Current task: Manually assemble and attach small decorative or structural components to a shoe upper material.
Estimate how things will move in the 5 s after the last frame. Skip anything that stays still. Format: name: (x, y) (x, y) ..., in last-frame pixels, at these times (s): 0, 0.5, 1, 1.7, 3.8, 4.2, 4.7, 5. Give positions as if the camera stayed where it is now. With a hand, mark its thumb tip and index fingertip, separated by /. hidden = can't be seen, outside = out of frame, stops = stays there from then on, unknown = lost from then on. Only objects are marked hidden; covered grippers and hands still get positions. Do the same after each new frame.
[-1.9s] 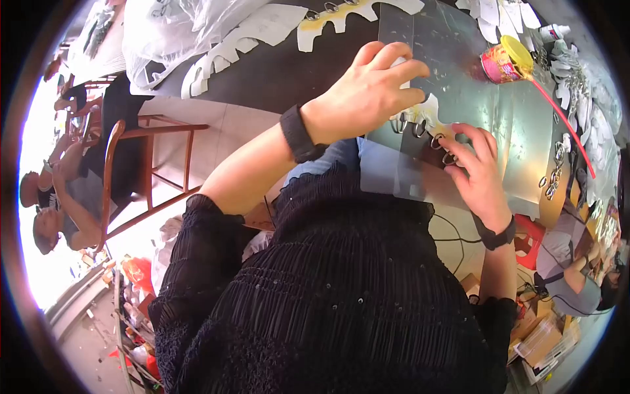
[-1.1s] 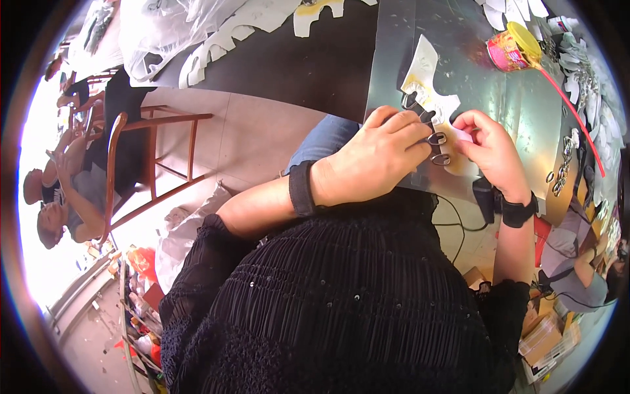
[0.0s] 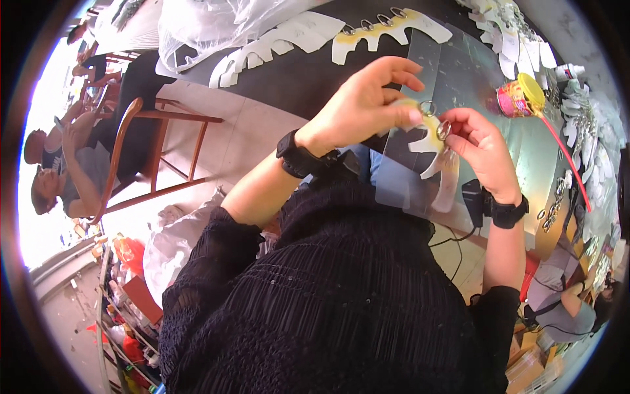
white scalloped shoe upper piece with metal rings: (435, 136) (426, 103) (431, 103) (422, 94) (434, 98) (449, 104) (478, 115) (457, 131)
left hand: (413, 110)/(419, 76) (409, 103)/(403, 91) (434, 114)/(422, 103) (433, 101)/(419, 94) (453, 109)/(442, 98) (478, 136)/(474, 114) (465, 108)/(483, 124) (473, 106)/(481, 130)
right hand: (444, 143)/(437, 126) (443, 120)/(443, 103) (446, 122)/(445, 105) (446, 118)/(441, 106) (455, 112)/(456, 111) (482, 106)/(480, 97) (512, 113)/(506, 108) (484, 129)/(475, 116)

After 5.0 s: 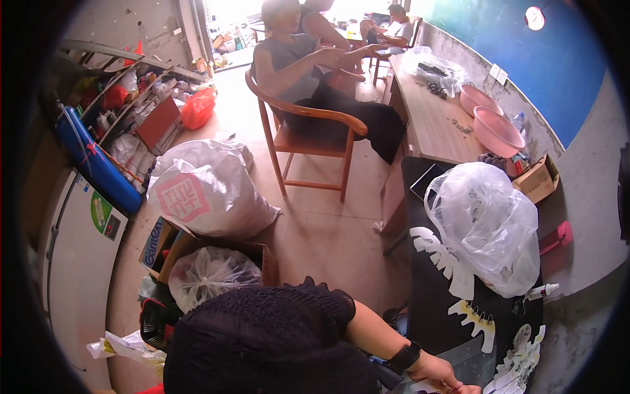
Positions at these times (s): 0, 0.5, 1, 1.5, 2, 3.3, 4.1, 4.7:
left hand: (458, 386)/outside (449, 383)/(443, 390) (464, 389)/(459, 391) (456, 390)/(450, 391) (453, 388)/(446, 389) outside/(445, 392) stops

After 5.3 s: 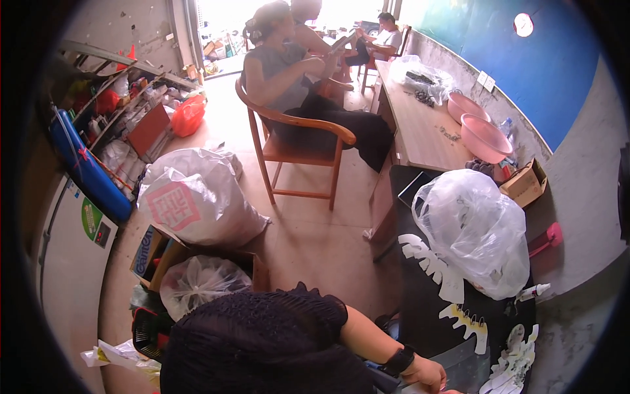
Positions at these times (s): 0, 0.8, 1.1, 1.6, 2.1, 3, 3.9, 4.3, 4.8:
white scalloped shoe upper piece with metal rings: (423, 390) outside outside outside outside (428, 393) stops
left hand: outside/(438, 393) outside outside outside outside outside/(420, 392) (425, 386)/(420, 386) (423, 388)/(421, 386) (421, 390)/(417, 389)

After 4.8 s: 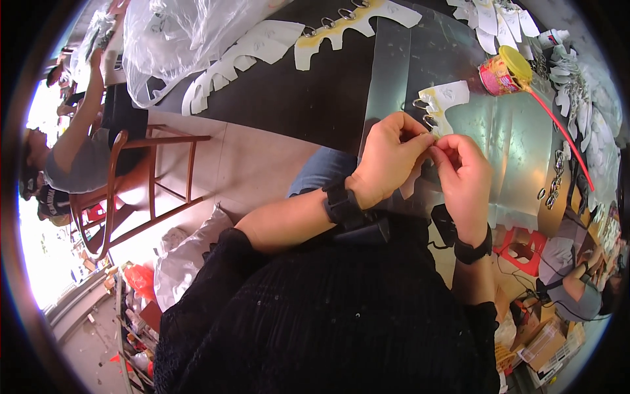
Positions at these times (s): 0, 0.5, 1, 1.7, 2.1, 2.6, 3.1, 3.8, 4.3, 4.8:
white scalloped shoe upper piece with metal rings: (436, 135) (433, 132) (432, 129) (428, 133) (429, 132) (430, 130) (429, 132) (419, 158) (428, 141) (428, 141)
left hand: (428, 137)/(423, 139) (422, 128)/(419, 128) (426, 131)/(419, 131) (420, 131)/(413, 131) (423, 136)/(417, 134) (419, 139)/(416, 133) (418, 140)/(417, 136) (414, 144)/(417, 140) (427, 140)/(424, 130) (418, 137)/(420, 133)
right hand: (434, 149)/(442, 146) (437, 145)/(438, 145) (435, 142)/(440, 132) (437, 145)/(438, 134) (437, 140)/(437, 141) (432, 133)/(432, 136) (433, 135)/(438, 132) (426, 152)/(428, 146) (437, 135)/(438, 139) (434, 141)/(434, 138)

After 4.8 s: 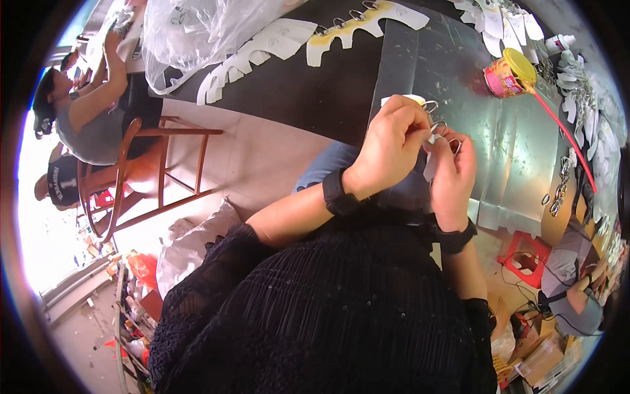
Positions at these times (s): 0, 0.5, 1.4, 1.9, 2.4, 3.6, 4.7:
white scalloped shoe upper piece with metal rings: (432, 138) (437, 135) (437, 142) (440, 133) (436, 134) (437, 154) (438, 157)
left hand: (423, 134)/(424, 130) (438, 136)/(435, 126) (434, 131)/(431, 124) (437, 122)/(435, 115) (430, 121)/(428, 117) (427, 132)/(425, 129) (427, 133)/(437, 137)
right hand: (438, 139)/(438, 136) (446, 137)/(448, 138) (445, 138)/(446, 140) (446, 134)/(449, 134) (448, 134)/(449, 136) (447, 153)/(452, 151) (445, 155)/(448, 146)

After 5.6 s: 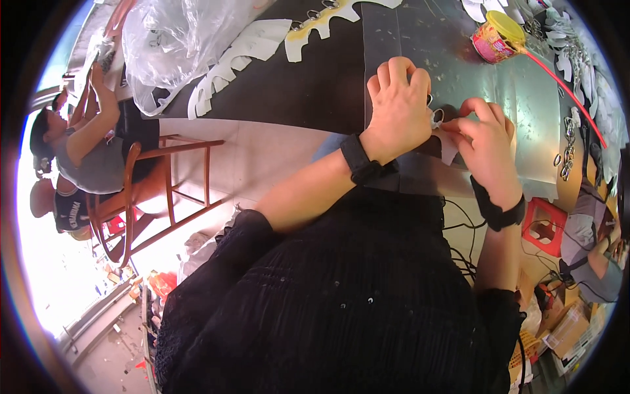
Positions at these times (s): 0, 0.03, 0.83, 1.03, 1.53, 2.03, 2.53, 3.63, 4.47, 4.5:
left hand: (421, 109)/(425, 90) (422, 109)/(426, 90) (427, 107)/(425, 83) (426, 105)/(422, 81) (421, 107)/(419, 84) (421, 112)/(420, 87) (415, 107)/(420, 82) (426, 169)/(428, 144) (435, 153)/(426, 125) (433, 153)/(425, 125)
right hand: (455, 133)/(449, 127) (454, 133)/(447, 129) (461, 130)/(454, 132) (458, 130)/(447, 129) (451, 131)/(450, 128) (446, 124)/(449, 120) (448, 126)/(434, 114) (448, 123)/(437, 113) (440, 127)/(444, 114) (441, 127)/(445, 113)

